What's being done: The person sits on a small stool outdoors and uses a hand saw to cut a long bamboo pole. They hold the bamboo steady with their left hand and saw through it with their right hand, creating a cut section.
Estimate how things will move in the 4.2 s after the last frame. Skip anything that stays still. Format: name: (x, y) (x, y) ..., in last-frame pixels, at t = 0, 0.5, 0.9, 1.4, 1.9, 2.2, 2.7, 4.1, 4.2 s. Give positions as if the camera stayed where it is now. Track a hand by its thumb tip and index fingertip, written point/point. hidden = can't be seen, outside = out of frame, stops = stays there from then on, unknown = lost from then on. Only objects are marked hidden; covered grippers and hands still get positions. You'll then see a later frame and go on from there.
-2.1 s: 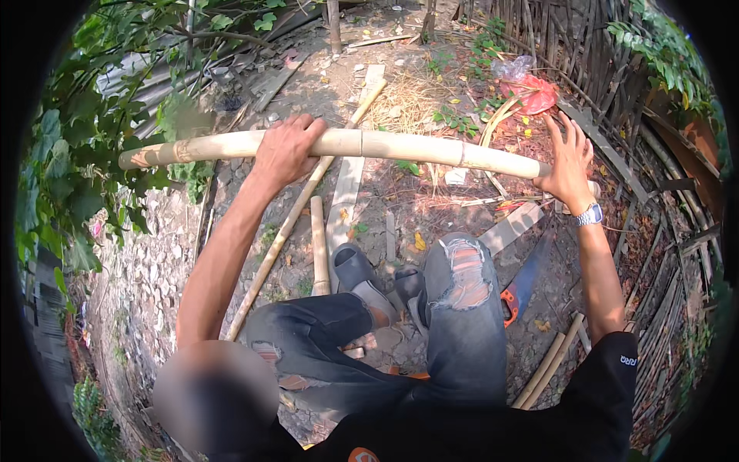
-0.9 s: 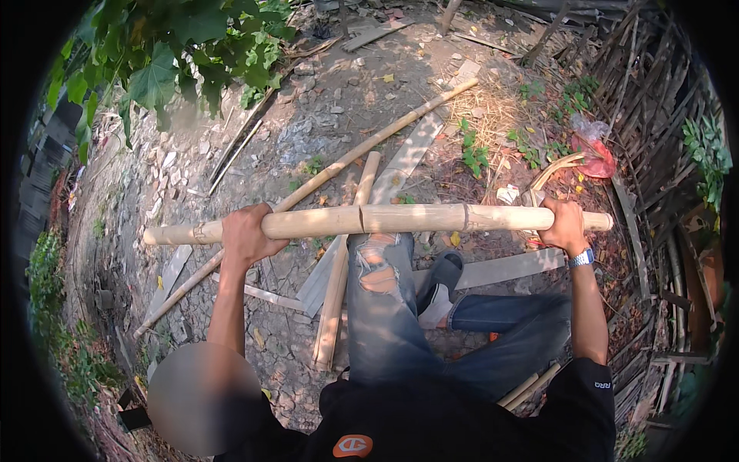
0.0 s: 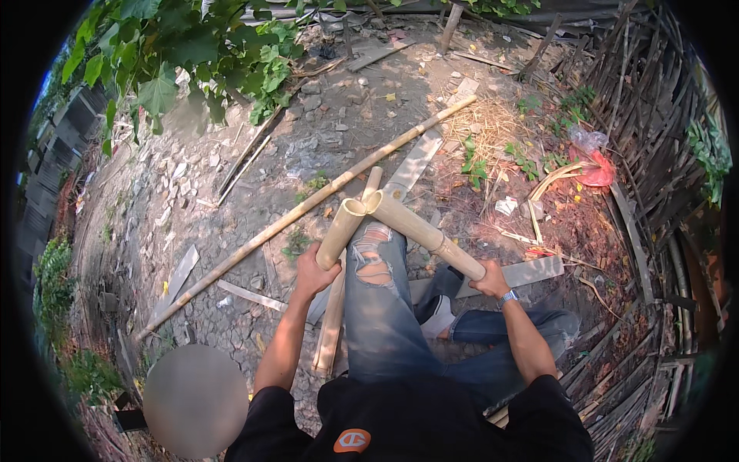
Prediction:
thick bamboo section with a knobby node: (331, 246) (250, 218) (231, 242) (247, 235) (253, 237) (242, 224) (302, 273) (281, 181) (276, 180)
thick bamboo section with a ring node: (436, 241) (493, 195) (479, 232) (476, 231) (487, 232) (484, 213) (446, 253) (471, 162) (469, 160)
left hand: (338, 264)/(328, 249) (247, 234)/(247, 206) (227, 257)/(227, 241) (244, 245)/(235, 234) (243, 249)/(238, 234) (227, 230)/(218, 217) (298, 298)/(293, 286) (249, 249)/(270, 238) (248, 248)/(267, 234)
right hand: (468, 284)/(471, 271) (559, 214)/(560, 199) (552, 244)/(547, 225) (540, 243)/(539, 229) (549, 237)/(550, 227) (547, 222)/(551, 207) (488, 274)/(489, 263) (517, 257)/(508, 245) (514, 249)/(509, 234)

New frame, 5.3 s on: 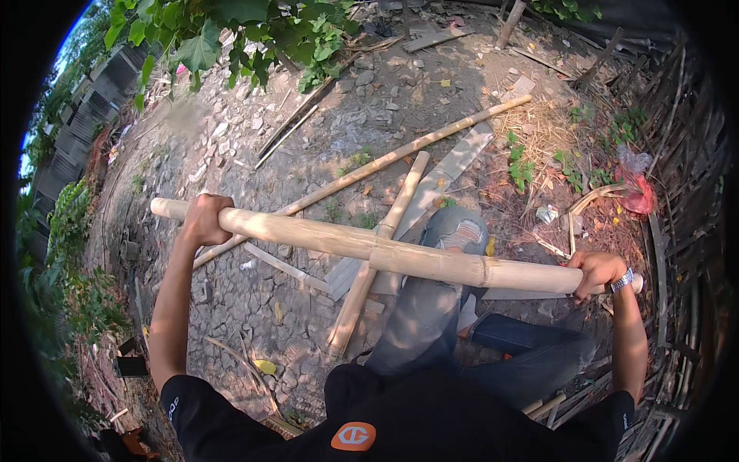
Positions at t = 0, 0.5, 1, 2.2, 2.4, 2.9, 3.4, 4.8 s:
thick bamboo section with a knobby node: (254, 225) (283, 225) (293, 220) (265, 81) (420, 60) (593, 205) (592, 346) hidden
thick bamboo section with a ring node: (506, 274) (518, 234) (534, 240) (685, 213) (644, 305) (535, 376) stops
cracked bamboo piece: (372, 263) (372, 263) (372, 263) (372, 263) (372, 263) (372, 263) (372, 263) (378, 242)
left hand: (228, 226)/(226, 215) (263, 233)/(265, 222) (268, 224)/(268, 213) (263, 72)/(264, 53) (424, 29)/(424, 19) (623, 205)/(609, 200) (570, 315)/(575, 280) (349, 319)/(332, 307)
right hand: (577, 304)/(574, 295) (584, 249)/(586, 236) (595, 245)/(598, 238) (656, 292)/(662, 288) (601, 354)/(605, 354) (543, 392)/(554, 395) (564, 353)/(585, 345) (515, 375)/(541, 371)

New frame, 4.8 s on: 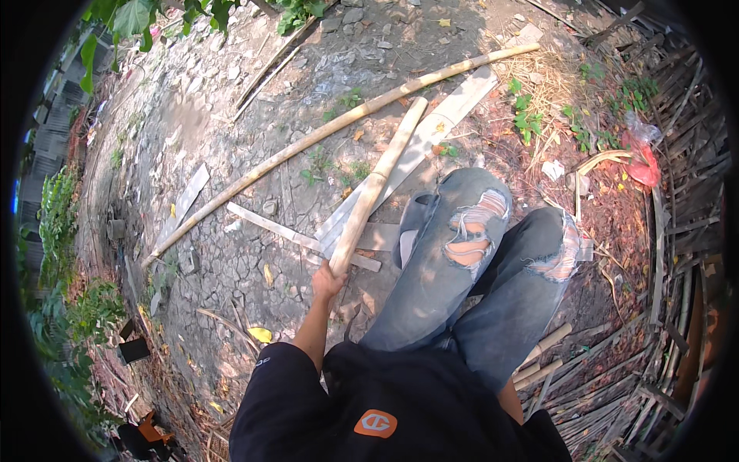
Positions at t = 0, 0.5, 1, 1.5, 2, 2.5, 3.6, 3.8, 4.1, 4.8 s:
cracked bamboo piece: (372, 191) (316, 216) (329, 215) (339, 235) (341, 231) (363, 84) (548, 19) (504, 26) (364, 55) (292, 256)
left hand: (343, 278)/(324, 265) (269, 299)/(253, 290) (335, 293)/(330, 279) (338, 235)/(322, 213) (349, 242)/(341, 217) (405, 113)/(420, 100) (495, 113)/(473, 59) (476, 94)/(452, 39) (308, 155)/(295, 122) (292, 237)/(282, 223)
right hand: (515, 338)/(540, 336) (522, 340)/(546, 336) (526, 330)/(549, 325) (526, 322)/(549, 317) (533, 313)/(555, 308) (526, 105)/(553, 67) (495, 39)/(520, 27) (465, 16)/outside (496, 70)/(515, 36) (509, 130)/(507, 108)

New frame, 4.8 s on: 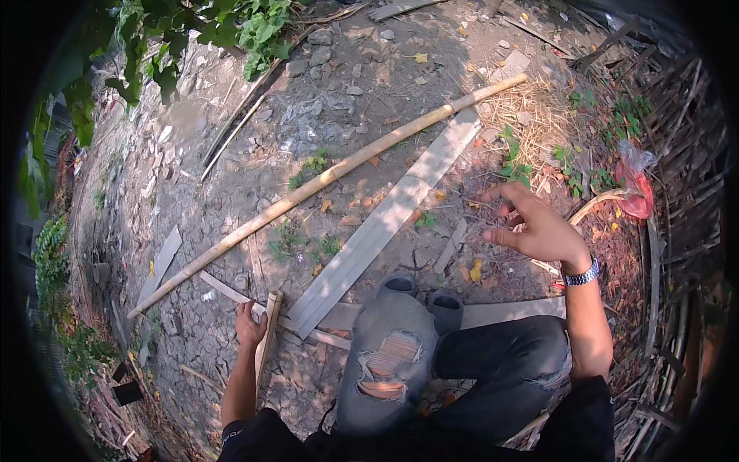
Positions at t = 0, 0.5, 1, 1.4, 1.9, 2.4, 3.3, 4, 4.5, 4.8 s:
thick bamboo section with a knobby node: hidden hidden hidden hidden hidden (494, 390) (527, 355) (649, 273) (393, 184) (333, 295)
cracked bamboo piece: (264, 344) (242, 345) stops
long thin bamboo pole: (323, 180) (336, 173) (347, 204) (384, 217) (416, 254) (361, 266) stops
left hand: (266, 316)/(255, 301) (336, 202)/(320, 174) (340, 220)/(338, 202) (401, 224)/(404, 205) (384, 259)/(387, 242) (351, 231)/(357, 222) unknown
right hand: (488, 239)/(489, 202) (509, 269)/(508, 237) (516, 279)/(512, 244) (536, 227)/(558, 181) (552, 248)/(565, 235) (487, 417)/(496, 424) (461, 403)/(481, 400) (616, 290)/(632, 278) (424, 248)/(432, 206) (431, 269)/(433, 244)

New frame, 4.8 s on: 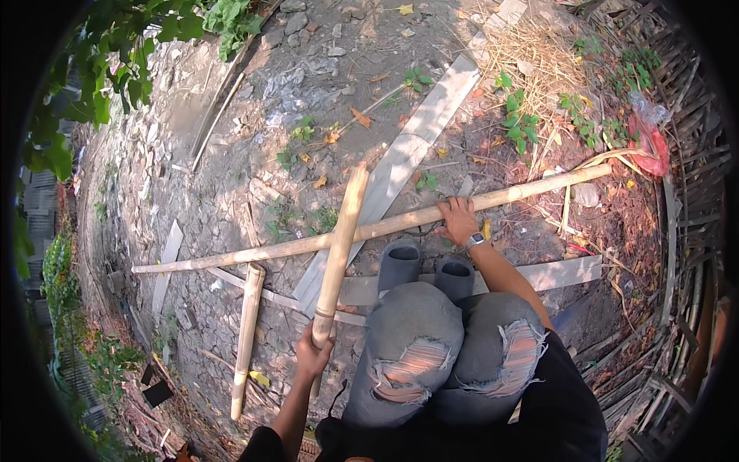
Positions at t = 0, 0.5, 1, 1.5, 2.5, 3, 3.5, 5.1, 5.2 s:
thick bamboo section with a knobby node: (335, 271) (340, 300) (315, 223) (319, 213) (328, 206) stops
long thin bamboo pole: (369, 231) (360, 188) (375, 224) (391, 224) (405, 199) (406, 203) (397, 198) (434, 213) (434, 213)
hand saw with orange handle: (552, 334) (552, 334) (552, 334) (552, 334) (552, 334) (552, 334) (547, 331) (521, 248) (522, 249)
left hand: (334, 337)/(318, 320) (338, 363)/(319, 349) (322, 269)/(306, 265) (327, 270)/(299, 264) (292, 216)/(287, 215) (382, 219)/(378, 193) (380, 209)/(383, 191) (490, 217)/(472, 204) (485, 217)/(468, 204)
right hand: (440, 232)/(441, 204) (436, 173)/(431, 150) (442, 217)/(441, 193) (436, 226)/(439, 206) (462, 215)/(472, 185) (440, 221)/(451, 186) (491, 341)/(517, 333) (504, 306)/(504, 307) (503, 306)/(503, 307)

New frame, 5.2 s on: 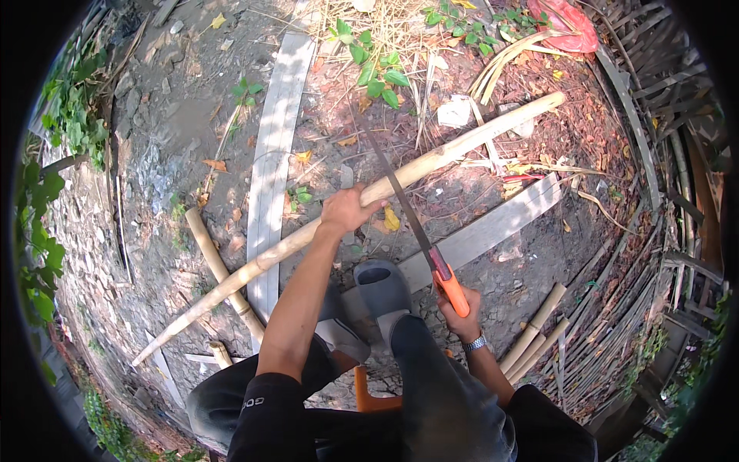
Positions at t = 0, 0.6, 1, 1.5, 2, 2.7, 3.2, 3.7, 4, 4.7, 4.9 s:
long thin bamboo pole: (329, 222) (326, 220) (314, 216) (326, 223) (305, 217) (311, 209) (304, 217) (301, 219) (301, 220) (306, 217) (307, 215)
hand saw with orange handle: (425, 240) (415, 254) (382, 254) (395, 253) (409, 245) (381, 252) (382, 250) (379, 250) (351, 211) (360, 218) (402, 268)
left hand: (381, 205)/(359, 196) (343, 218)/(334, 211) (313, 223)/(304, 216) (336, 222)/(330, 214) (321, 212)/(315, 205) (324, 208)/(316, 202) (328, 208)/(321, 202) (329, 209)/(325, 204) (333, 208)/(327, 201) stops
right hand: (440, 299)/(442, 299) (431, 307)/(436, 310) (411, 315)/(413, 311) (422, 311)/(424, 308) (438, 306)/(444, 306) (407, 304)/(410, 304) (409, 307)/(412, 305) (412, 300)/(415, 301) (392, 267)/(399, 269) (399, 268)/(402, 269) (425, 317)/(428, 317)

